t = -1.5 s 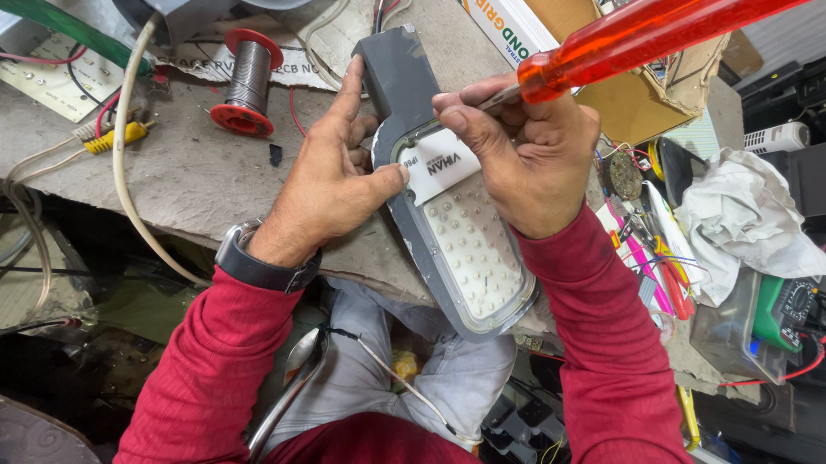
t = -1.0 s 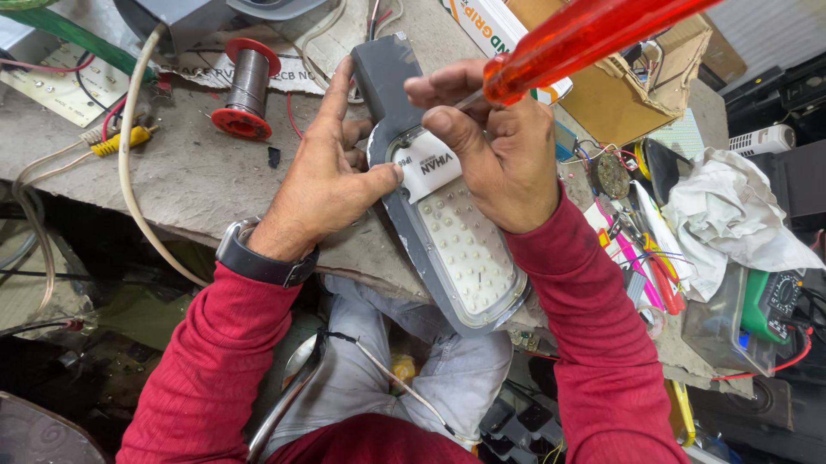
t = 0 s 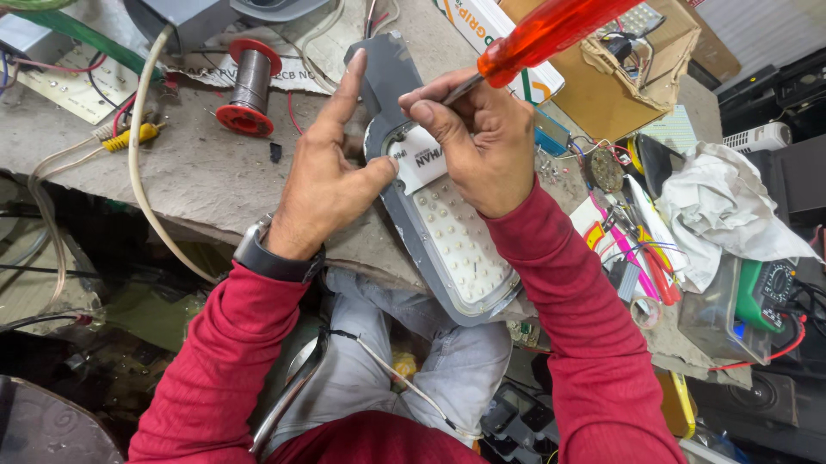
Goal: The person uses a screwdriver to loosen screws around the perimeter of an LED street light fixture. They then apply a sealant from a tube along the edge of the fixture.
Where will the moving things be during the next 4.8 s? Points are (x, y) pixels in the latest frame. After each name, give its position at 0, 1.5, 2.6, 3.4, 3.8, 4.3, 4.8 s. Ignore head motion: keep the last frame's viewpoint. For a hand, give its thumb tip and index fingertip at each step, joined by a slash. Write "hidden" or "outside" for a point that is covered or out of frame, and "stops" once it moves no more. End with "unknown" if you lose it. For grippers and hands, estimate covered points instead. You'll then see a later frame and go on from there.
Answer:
red-handled screwdriver: (532, 39) (538, 99) (506, 96) (479, 90) (544, 141) (574, 165) (562, 176)
left hand: (383, 166)/(354, 59) (405, 170)/(346, 80) (411, 170)/(342, 83) (405, 163)/(348, 77) (399, 150)/(354, 92) (408, 150)/(366, 92) (412, 152)/(376, 94)
right hand: (422, 107)/(423, 101) (530, 53)/(615, 36) (517, 88)/(568, 45) (483, 89)/(517, 69) (653, 153)/(670, 147) (564, 174)/(574, 157) (545, 183)/(556, 164)

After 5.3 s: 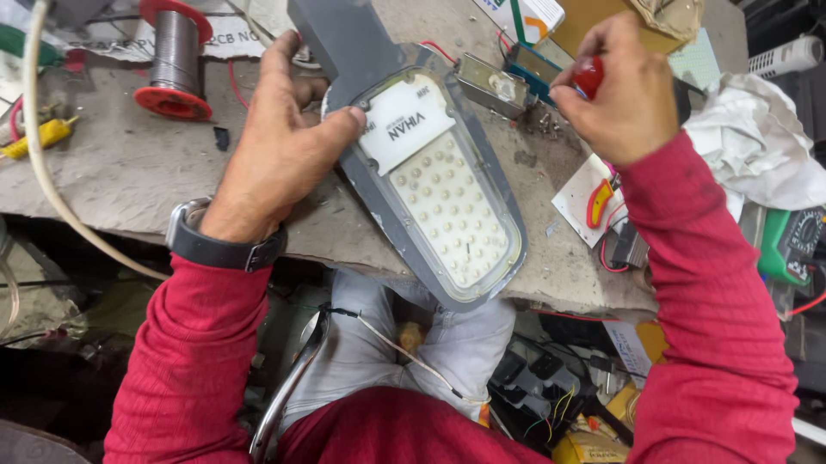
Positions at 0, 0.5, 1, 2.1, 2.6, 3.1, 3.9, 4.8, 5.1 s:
red-handled screwdriver: (587, 77) (427, 171) (428, 181) (711, 92) (670, 41) (662, 121) (613, 134) (591, 97) (580, 87)
left hand: (356, 112)/(292, 26) (369, 117)/(299, 22) (368, 117)/(298, 28) (371, 114)/(302, 17) (374, 126)/(300, 21) (374, 125)/(303, 20) (375, 129)/(299, 19) (379, 126)/(295, 10) (374, 133)/(296, 28)
right hand: (552, 79)/(584, 52) (384, 173)/(404, 132) (380, 173)/(393, 145) (527, 93)/(577, 24) (597, 52)/(614, 46) (498, 147)/(534, 128) (436, 165)/(455, 144) (410, 144)/(417, 122) (409, 139)/(413, 116)

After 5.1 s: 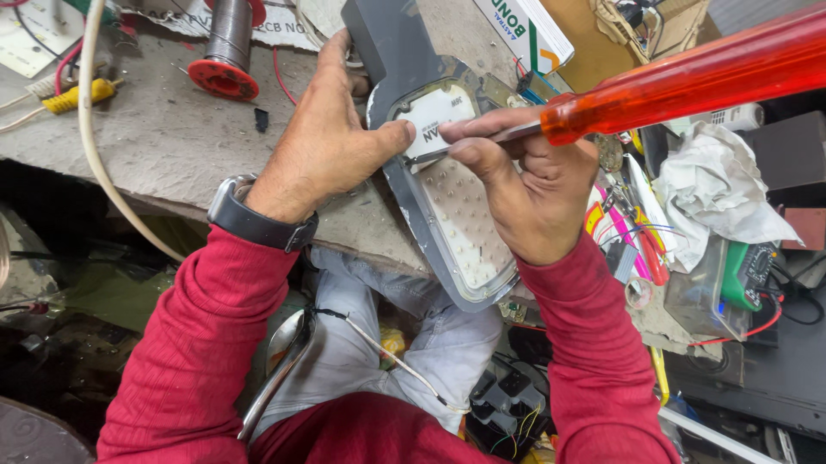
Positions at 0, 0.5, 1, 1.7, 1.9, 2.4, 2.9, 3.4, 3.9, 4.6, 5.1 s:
grey LED street light fixture: (439, 157) (431, 153) (427, 154) (413, 140) (435, 143) (431, 147) (434, 160) (442, 161) stops
red-handled screwdriver: (619, 102) (611, 101) (610, 118) (511, 76) (696, 96) (565, 124) (513, 120) (524, 137) (527, 165) (478, 176) (495, 154)
left hand: (404, 129)/(340, 22) (391, 121)/(340, 21) (396, 122)/(332, 19) (394, 107)/(361, 11) (400, 114)/(365, 24) (394, 119)/(364, 26) (400, 121)/(371, 32) (425, 126)/(385, 37) (430, 123)/(385, 32) (424, 122)/(378, 39) (423, 125)/(376, 37)
right hand: (457, 133)/(464, 112) (446, 158)/(453, 139) (429, 149)/(441, 118) (416, 129)/(425, 123) (597, 112)/(593, 105) (555, 148)/(557, 138) (520, 131)/(525, 132) (552, 158)/(551, 144) (531, 192)/(525, 181) (498, 198)/(500, 185) (498, 195)/(501, 180)

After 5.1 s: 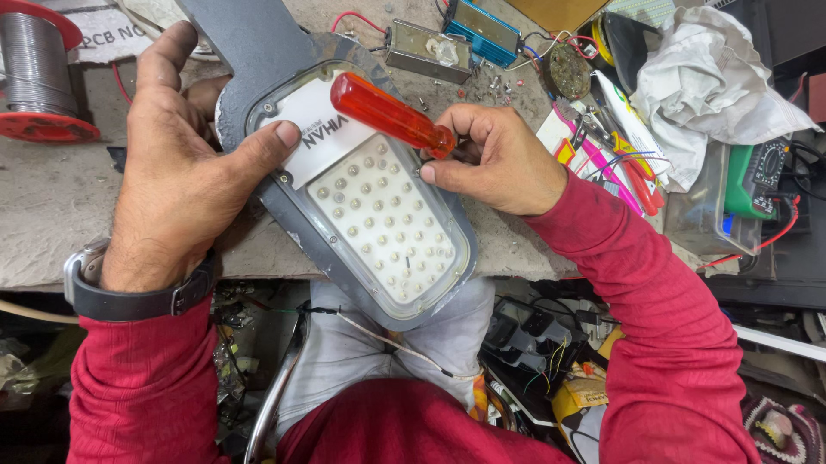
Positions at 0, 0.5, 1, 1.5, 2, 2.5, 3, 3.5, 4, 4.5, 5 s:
grey LED street light fixture: (336, 157) (338, 160) (338, 160) (334, 159) (335, 154) (334, 154) (331, 154) (330, 150) (317, 130) (338, 145) (338, 141)
red-handled screwdriver: (410, 126) (688, 108) (652, 121) (618, 135) (622, 121) (624, 137) (638, 130) (649, 41) (504, 50) (494, 50) (581, 95)
small silver screw: hidden (454, 158) (421, 171) (417, 173) (419, 169) (416, 170) (413, 169) (419, 148) stops
left hand: (284, 128)/(192, 24) (286, 130)/(193, 22) (284, 130)/(194, 19) (282, 127)/(192, 19) (282, 128)/(190, 21) (282, 126)/(189, 18) (279, 126)/(187, 17) (268, 112)/(155, 3) (258, 122)/(162, 17) (266, 113)/(165, 18) (273, 121)/(215, 32)
right hand: (426, 176)/(426, 155) (582, 127)/(607, 98) (524, 146)/(554, 128) (475, 173)/(459, 151) (486, 166)/(495, 135) (475, 170)/(475, 149) (490, 148)/(496, 138) (617, 63)/(599, 43) (518, 90)/(520, 76) (512, 75)/(521, 70) (562, 117)/(559, 106)

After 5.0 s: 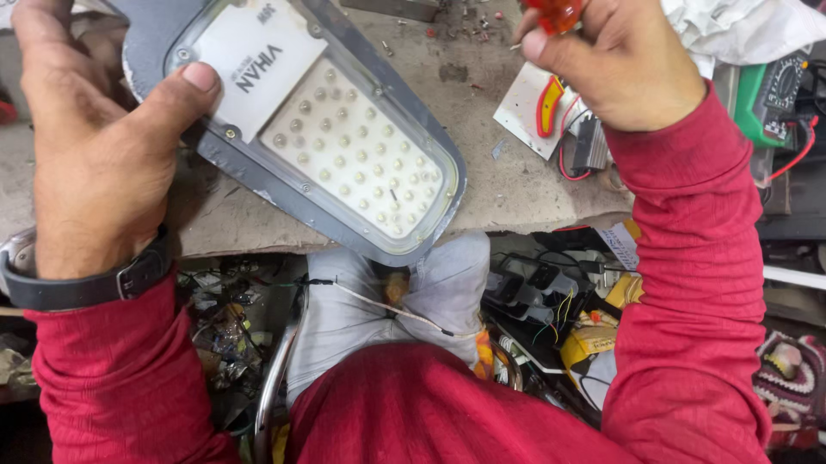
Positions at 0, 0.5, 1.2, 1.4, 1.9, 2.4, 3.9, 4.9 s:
grey LED street light fixture: (281, 98) (258, 87) (244, 90) (247, 86) (240, 89) (246, 96) (238, 98) (239, 93)
red-handled screwdriver: (555, 13) (443, 43) outside outside outside outside outside outside
left hand: (198, 80)/outside (112, 70)/outside (131, 46)/outside (138, 53)/outside (137, 57)/outside (144, 61)/outside (133, 60)/outside (130, 59)/outside
right hand: (535, 44)/(531, 30) (463, 107)/(448, 91) outside outside outside outside outside outside

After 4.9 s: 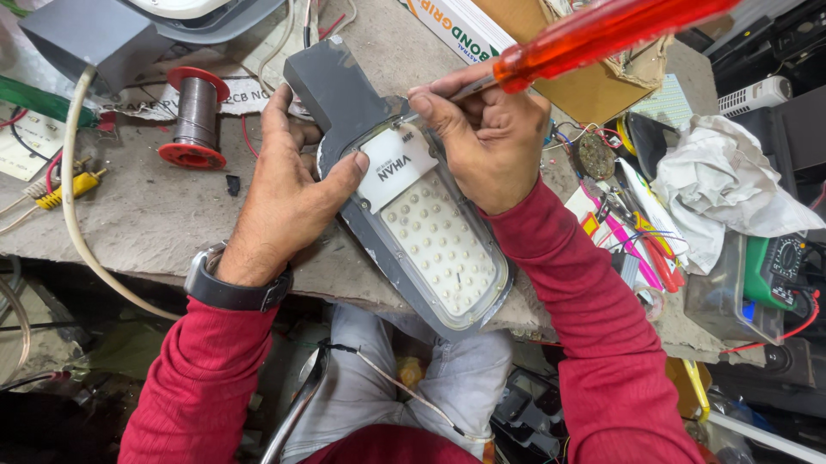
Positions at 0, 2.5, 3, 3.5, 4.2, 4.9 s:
grey LED street light fixture: (403, 189) (417, 202) (404, 195) (414, 199) (412, 205) (424, 192)
red-handled screwdriver: (561, 49) hidden hidden hidden (681, 216) (739, 263)
left hand: (358, 159)/(284, 83) (376, 130)/(389, 131) (377, 118)/(390, 120) (390, 107)/(403, 89) (394, 112)/(412, 100) (406, 124)/(413, 107)

